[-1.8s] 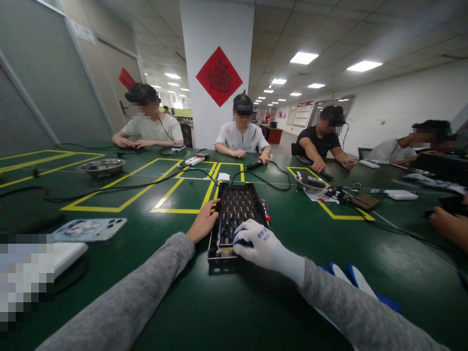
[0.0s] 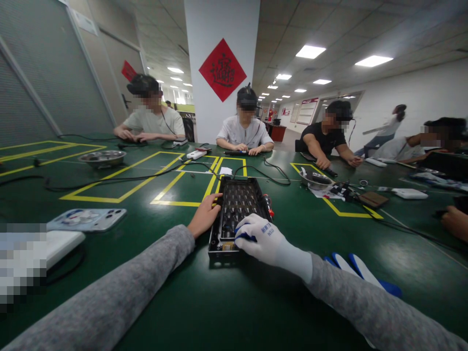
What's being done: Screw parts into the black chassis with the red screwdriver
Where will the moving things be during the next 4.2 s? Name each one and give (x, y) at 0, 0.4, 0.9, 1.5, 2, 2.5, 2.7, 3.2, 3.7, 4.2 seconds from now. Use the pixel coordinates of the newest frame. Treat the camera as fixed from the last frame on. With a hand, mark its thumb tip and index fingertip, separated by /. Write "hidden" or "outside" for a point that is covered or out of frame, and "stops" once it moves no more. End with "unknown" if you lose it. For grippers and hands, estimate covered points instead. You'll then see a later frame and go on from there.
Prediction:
red and black screwdriver: (269, 207) (269, 207) (269, 207) (269, 207) (269, 207) (270, 208) (271, 208) (285, 180) (261, 200) (257, 203)
left hand: (218, 206)/(223, 195) (218, 206)/(223, 195) (218, 206)/(224, 195) (218, 206)/(224, 195) (218, 206)/(224, 195) (218, 205)/(224, 194) (219, 205)/(223, 193) (218, 212)/(224, 203) (220, 215)/(226, 211) (220, 214)/(225, 212)
right hand: (239, 241)/(238, 242) (239, 243)/(239, 244) (239, 242)/(239, 245) (239, 242)/(239, 244) (237, 240)/(240, 243) (258, 196)/(253, 185) (268, 200)/(273, 199) (277, 176)/(281, 181) (269, 195)/(268, 191) (264, 196)/(264, 193)

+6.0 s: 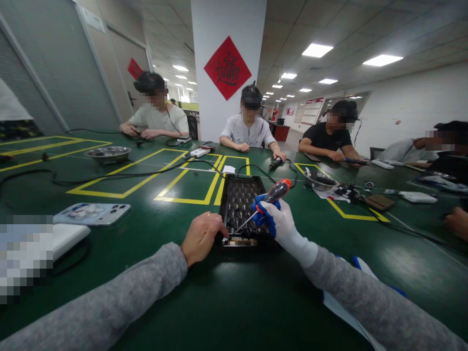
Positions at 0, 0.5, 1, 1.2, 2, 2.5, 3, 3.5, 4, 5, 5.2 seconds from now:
red and black screwdriver: (262, 208) (263, 207) (263, 206) (263, 207) (270, 202) (246, 190) (253, 195) stops
left hand: (218, 218)/(227, 238) (220, 218)/(227, 239) (219, 218)/(227, 239) (220, 218)/(228, 239) (221, 214)/(228, 232) (238, 223)/(240, 228) stops
right hand: (263, 201)/(260, 200) (263, 201)/(260, 200) (264, 201)/(261, 199) (264, 201)/(260, 200) (276, 195)/(271, 195) (253, 185)/(245, 186) (256, 193)/(249, 191) (260, 192)/(253, 192) (259, 192)/(249, 191) (255, 194)/(247, 191) (255, 194)/(246, 193)

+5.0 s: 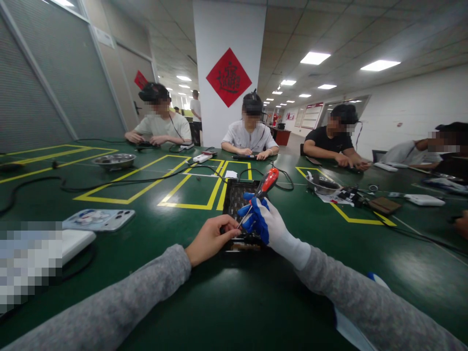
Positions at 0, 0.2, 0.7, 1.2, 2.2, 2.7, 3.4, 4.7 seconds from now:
left hand: (240, 231)/(240, 231) (239, 229)/(241, 233) (240, 230)/(241, 231) (241, 232)/(238, 232) (222, 217)/(226, 234) (223, 220)/(229, 242) (224, 222)/(229, 243) (239, 230)/(242, 231)

